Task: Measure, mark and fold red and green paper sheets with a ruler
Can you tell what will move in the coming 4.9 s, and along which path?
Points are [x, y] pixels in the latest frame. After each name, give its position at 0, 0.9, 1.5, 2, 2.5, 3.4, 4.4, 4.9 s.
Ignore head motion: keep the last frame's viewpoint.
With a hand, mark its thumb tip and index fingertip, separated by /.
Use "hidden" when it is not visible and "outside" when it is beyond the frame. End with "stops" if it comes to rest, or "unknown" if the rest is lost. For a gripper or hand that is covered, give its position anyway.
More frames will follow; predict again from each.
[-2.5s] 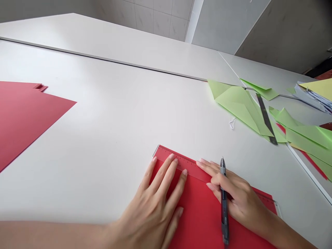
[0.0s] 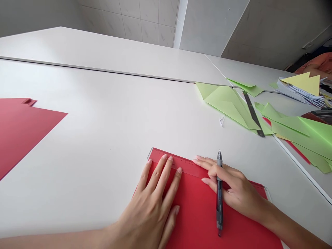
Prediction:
black and grey pen: [219, 193] [229, 182] [228, 182] [264, 179] [255, 160] [256, 162] [253, 162] [253, 163]
clear plastic ruler: [206, 173] [197, 165] stops
left hand: [174, 205]/[185, 172] [172, 200]/[186, 170] [173, 199]/[187, 170] [171, 200]/[186, 171] [174, 203]/[186, 171] [170, 209]/[178, 178] [170, 204]/[185, 172] [171, 203]/[185, 171]
right hand: [207, 178]/[208, 185] [210, 178]/[225, 177] [211, 179]/[214, 179] [229, 159]/[218, 154] [217, 155]/[220, 161] [217, 157]/[223, 165] [214, 158]/[224, 168] [214, 159]/[223, 168]

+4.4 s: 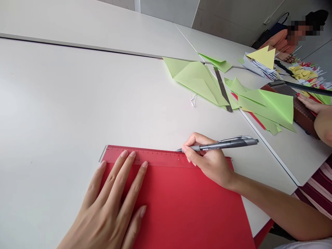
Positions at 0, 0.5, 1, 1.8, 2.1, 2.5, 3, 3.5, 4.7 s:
black and grey pen: [219, 145] [219, 146] [219, 146] [219, 146] [219, 145] [218, 146] [218, 146] [218, 146] [224, 208]
clear plastic ruler: [164, 159] [164, 159] [164, 159] [164, 159] [164, 159] [164, 159] [164, 159] [164, 159] [171, 169]
left hand: [136, 212]/[148, 174] [137, 211]/[148, 172] [136, 213]/[148, 175] [136, 215]/[148, 176] [137, 212]/[147, 172] [137, 213]/[147, 173] [137, 212]/[147, 174] [136, 212]/[145, 173] [139, 213]/[150, 181]
right hand: [183, 148]/[193, 157] [182, 148]/[192, 157] [182, 149]/[192, 157] [183, 148]/[193, 156] [183, 148]/[193, 157] [182, 148]/[192, 157] [182, 149]/[193, 157] [183, 148]/[193, 157] [198, 194]/[200, 199]

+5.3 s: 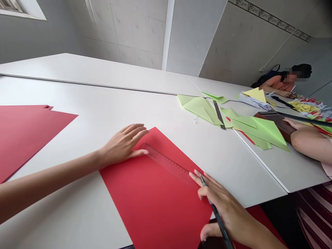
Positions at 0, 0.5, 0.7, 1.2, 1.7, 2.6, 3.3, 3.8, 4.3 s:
black and grey pen: [217, 214] [229, 221] [243, 223] [214, 199] [204, 190] [186, 167] [186, 168] [185, 165] [186, 170]
clear plastic ruler: [174, 167] [179, 177] [191, 174] [179, 157] [181, 170] [170, 157] [171, 158] [173, 159] [174, 161]
large red paper sheet: [158, 192] [159, 191] [153, 193] [104, 191] [107, 186] [120, 171] stops
left hand: [149, 151]/[148, 131] [149, 193]/[149, 160] [138, 186]/[146, 156] [115, 148]/[136, 147] [143, 148]/[149, 140] [140, 150]/[151, 135] [141, 149]/[151, 135] [141, 155]/[155, 142] [142, 157]/[157, 144]
right hand: [197, 226]/[203, 206] [224, 215]/[216, 221] [233, 213]/[230, 225] [208, 179]/[194, 164] [191, 181]/[187, 176] [183, 171]/[179, 170] [182, 172]/[179, 171] [180, 167]/[180, 168] [178, 171]/[179, 167]

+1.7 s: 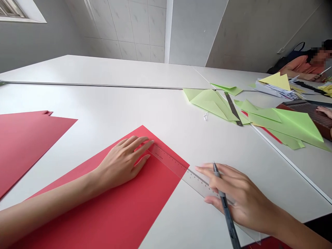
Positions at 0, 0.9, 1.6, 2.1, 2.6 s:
black and grey pen: [226, 209] [199, 176] [199, 177] [198, 174] [200, 180]
clear plastic ruler: [193, 181] [180, 165] [181, 166] [183, 166] [185, 169]
large red paper sheet: [112, 197] [124, 180] stops
left hand: [148, 154]/[154, 143] [144, 156]/[155, 138] [146, 156]/[156, 138] [145, 162]/[161, 147] [147, 164]/[163, 149]
right hand: [208, 195]/[202, 189] [196, 180]/[191, 180] [195, 181]/[191, 181] [192, 176]/[192, 178] [189, 181]/[192, 177]

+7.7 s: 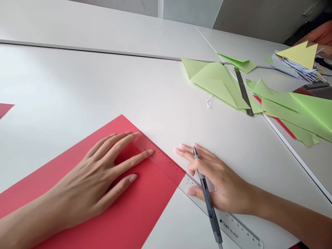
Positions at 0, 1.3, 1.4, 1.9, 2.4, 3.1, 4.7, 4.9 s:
black and grey pen: [207, 197] [162, 112] [162, 113] [161, 114] [161, 114] [162, 111] hidden outside
clear plastic ruler: [189, 185] [179, 181] [179, 181] [179, 181] [179, 181] [179, 181] [227, 189] [169, 190]
large red paper sheet: [96, 194] [96, 194] [96, 194] [96, 194] [96, 194] [96, 194] hidden [160, 177]
right hand: [188, 191]/[192, 181] [139, 126]/[150, 132] [138, 127]/[149, 132] [138, 127]/[148, 132] [138, 128]/[148, 132] [138, 122]/[149, 129] outside outside

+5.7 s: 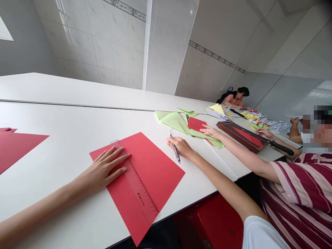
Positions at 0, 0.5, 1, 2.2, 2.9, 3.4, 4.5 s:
black and grey pen: [175, 148] [167, 143] [167, 143] [167, 143] [157, 160] [164, 158] [186, 182]
clear plastic ruler: [134, 181] [131, 173] [135, 149] [137, 148] [147, 143] [147, 142] [154, 154]
large red paper sheet: [137, 178] [141, 169] [145, 148] [137, 145] stops
small red paper sheet: [197, 124] [197, 124] [198, 116] hidden [79, 190] [90, 189] [103, 198]
left hand: [124, 169]/[130, 154] [129, 156]/[135, 146] [140, 140]/[143, 134] unknown
right hand: [165, 146]/[165, 144] [168, 133]/[167, 129] [202, 118]/[209, 110] [162, 134]/[163, 137] [149, 166]/[152, 161] [161, 157]/[159, 155] [173, 180]/[179, 179]

